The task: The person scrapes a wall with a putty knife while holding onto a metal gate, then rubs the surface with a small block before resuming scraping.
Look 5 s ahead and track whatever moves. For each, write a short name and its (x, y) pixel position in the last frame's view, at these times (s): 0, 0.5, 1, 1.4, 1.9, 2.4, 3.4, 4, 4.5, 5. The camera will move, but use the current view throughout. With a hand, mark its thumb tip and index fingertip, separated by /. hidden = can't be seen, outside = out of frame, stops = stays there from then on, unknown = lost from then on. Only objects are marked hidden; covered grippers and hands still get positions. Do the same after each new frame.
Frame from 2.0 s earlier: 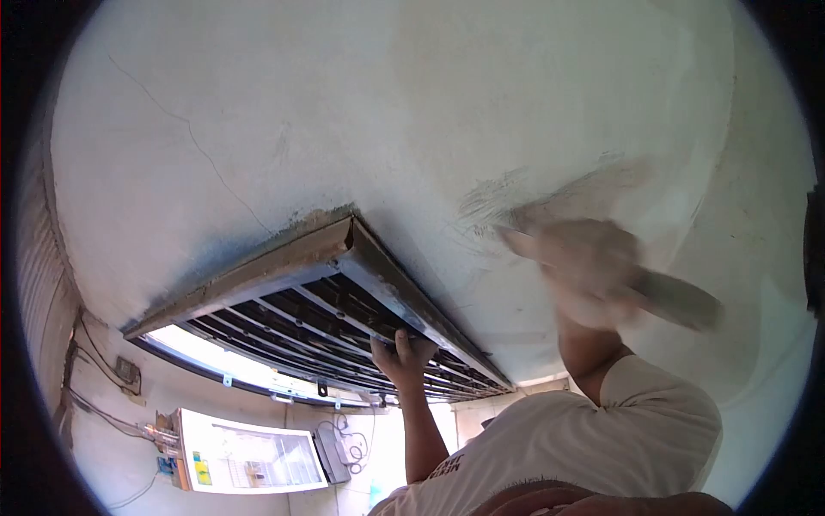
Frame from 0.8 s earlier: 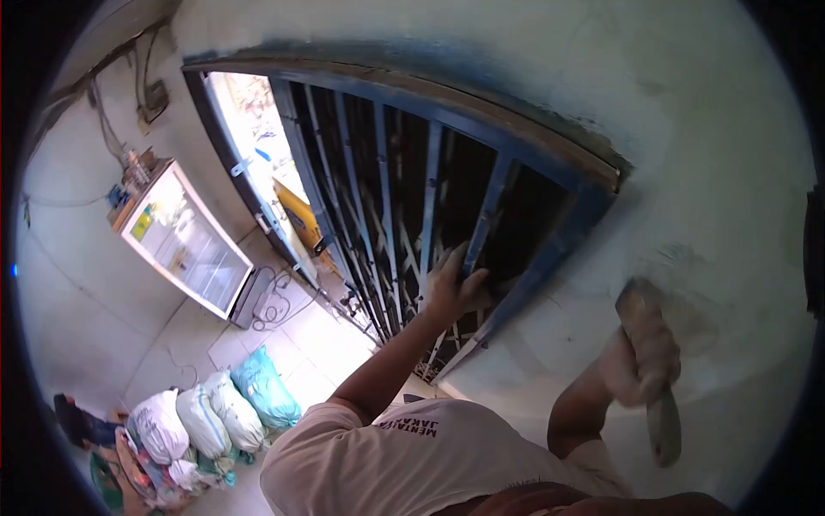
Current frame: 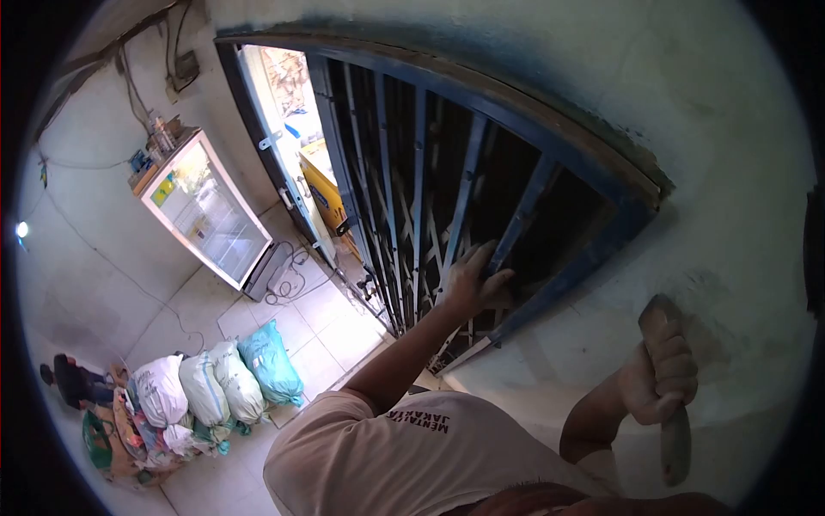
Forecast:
putty knife with pale handle: (668, 381) (681, 426) (686, 369) (676, 411) (634, 425) (677, 417) (681, 383) (655, 381) (654, 428) (668, 392)
left hand: (507, 273)/(494, 244) (509, 273)/(501, 255) (507, 274)/(500, 259) (508, 272)/(500, 255) (508, 275)/(500, 263) (501, 279)/(492, 263) (501, 277)/(492, 259) (500, 276)/(490, 259) (506, 274)/(496, 258) (506, 274)/(498, 257)
right hand: (671, 404)/(659, 395) (675, 398)/(658, 405) (675, 358)/(667, 372) (653, 433)/(659, 424) (603, 456)/(621, 440) (661, 429)/(664, 414) (678, 388)/(665, 374) (651, 405)/(643, 401) (624, 448)/(640, 415) (654, 377)/(650, 375)

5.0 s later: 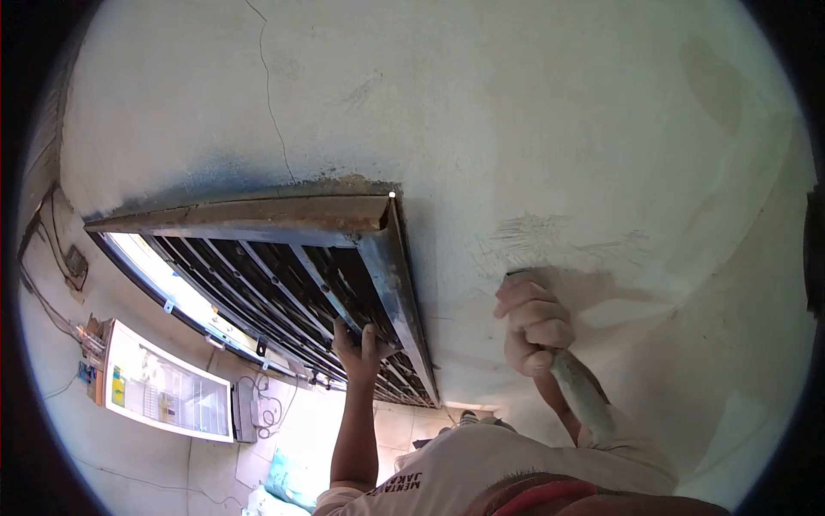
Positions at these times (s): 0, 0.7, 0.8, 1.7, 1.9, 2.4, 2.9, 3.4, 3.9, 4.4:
putty knife with pale handle: (554, 351) (555, 357) (544, 346) (592, 387) (599, 408) (581, 425) (552, 382) (583, 379) (565, 363) (571, 334)
right hand: (517, 353)/(526, 345) (530, 363)/(527, 342) (538, 374)/(526, 338) (602, 437)/(622, 390) (605, 474)/(620, 438) (589, 432)/(582, 428) (551, 405)/(557, 406) (573, 394)/(572, 388) (583, 413)/(582, 390) (596, 381)/(589, 360)

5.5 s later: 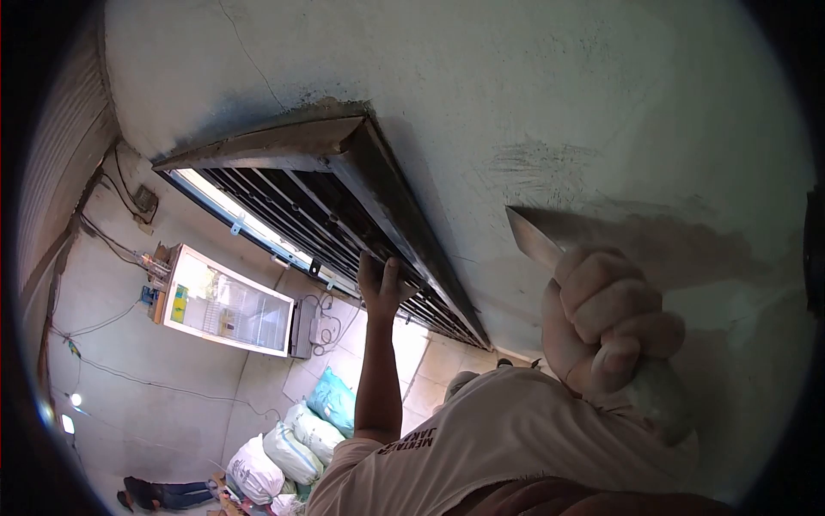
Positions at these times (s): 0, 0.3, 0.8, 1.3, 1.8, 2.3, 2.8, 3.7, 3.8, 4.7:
putty knife with pale handle: (598, 312) (618, 326) (611, 340) (568, 339) (579, 348) (569, 345) (493, 341) (493, 350) (500, 356) (555, 384)
left hand: (392, 258)/(384, 246) (393, 256)/(384, 242) (392, 256)/(386, 246) (391, 257)/(385, 247) (391, 256)/(385, 248) (392, 258)/(384, 247) (396, 261)/(386, 253) (404, 278)/(388, 257) (407, 284)/(395, 263) (401, 265)/(388, 245)
right hand: (612, 360)/(603, 342) (618, 395)/(627, 367) (626, 408)/(612, 375) (580, 403)/(573, 374) (592, 397)/(583, 376) (579, 382)/(582, 364) (470, 370)/(487, 342) (485, 371)/(484, 352) (491, 364)/(491, 358) (560, 364)/(554, 373)

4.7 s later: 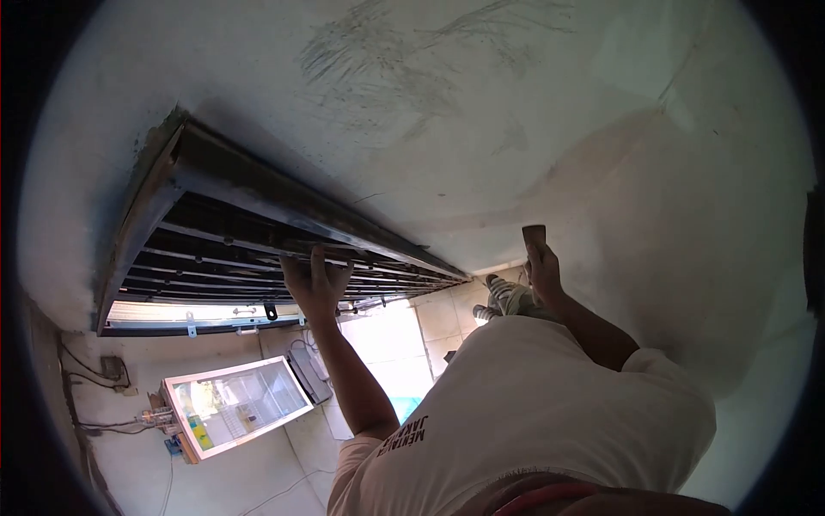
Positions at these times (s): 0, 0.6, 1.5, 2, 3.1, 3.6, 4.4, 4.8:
putty knife with pale handle: (538, 263) (533, 243) (542, 259) (540, 276) (536, 256) (539, 260) (531, 238) (534, 244)
right hand: (529, 243)/(530, 255) (527, 228)/(527, 241) (534, 243)/(534, 255) (532, 252)/(533, 265) (528, 238)/(530, 253) (530, 238)/(532, 253) (523, 220)/(527, 239) (525, 227)/(526, 242)

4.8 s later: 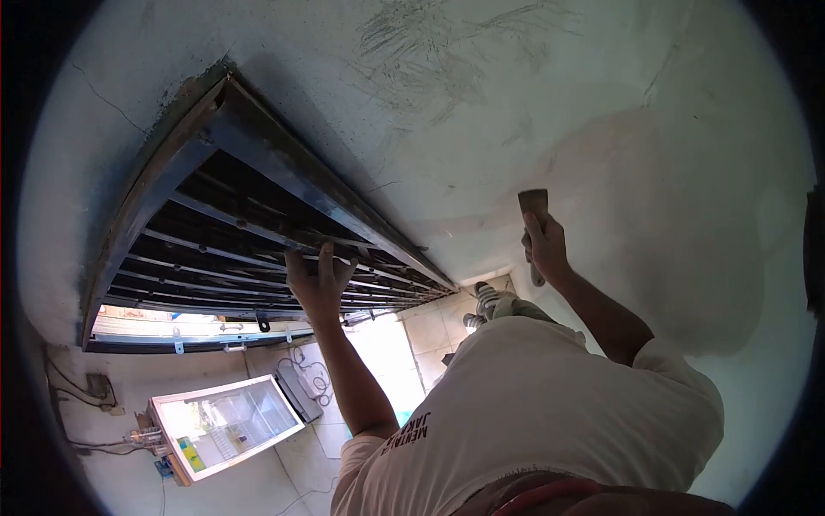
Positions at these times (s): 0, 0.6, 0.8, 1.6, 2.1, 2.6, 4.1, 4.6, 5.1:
putty knife with pale handle: (536, 235) (538, 269) (537, 245) (540, 243) (546, 256) (546, 254) (552, 251) (545, 222) (549, 218)
left hand: (328, 245)/(312, 242) (328, 245)/(311, 242) (328, 243)/(310, 239) (328, 242)/(308, 238) (330, 241)/(301, 234) (325, 244)/(299, 239) (324, 243)/(292, 236) stops
right hand: (527, 218)/(529, 234) (530, 241)/(531, 255) (530, 226)/(532, 242) (532, 225)/(535, 240) (536, 241)/(537, 253) (538, 238)/(537, 247) (547, 238)/(549, 240) (541, 220)/(540, 224) (542, 216)/(539, 220)

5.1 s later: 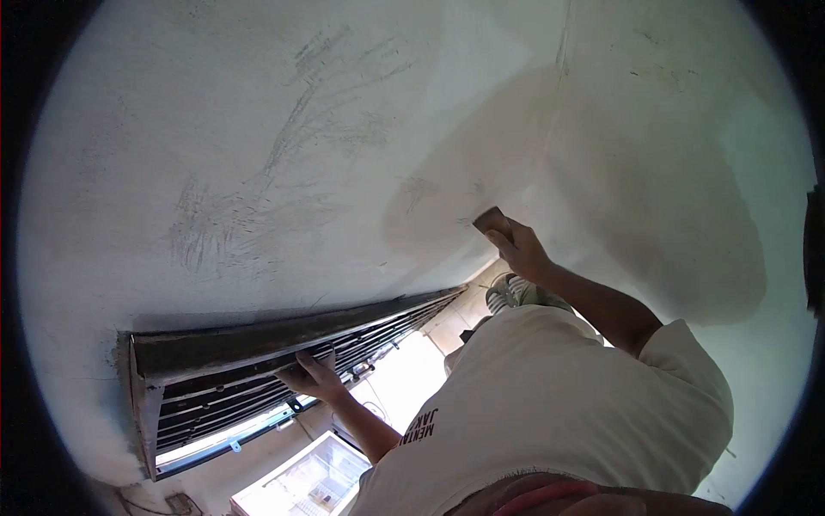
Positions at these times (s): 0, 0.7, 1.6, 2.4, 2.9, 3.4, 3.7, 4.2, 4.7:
putty knife with pale handle: (500, 232) (506, 250) (507, 251) (513, 266) (509, 253) (557, 254) (567, 260) (563, 267) (567, 280)
left hand: (297, 351)/(270, 351) (280, 359)/(251, 368) (292, 340)/(274, 343) (292, 341)/(277, 347) (290, 340)/(272, 348) (290, 341)/(274, 345) (291, 343)/(274, 346) stops
right hand: (491, 236)/(492, 236) (496, 248)/(499, 246) (496, 250)/(502, 254) (499, 256)/(504, 265) (497, 249)/(504, 258) (544, 238)/(546, 245) (553, 247)/(555, 255) (552, 260)/(553, 264) (556, 275)/(557, 279)

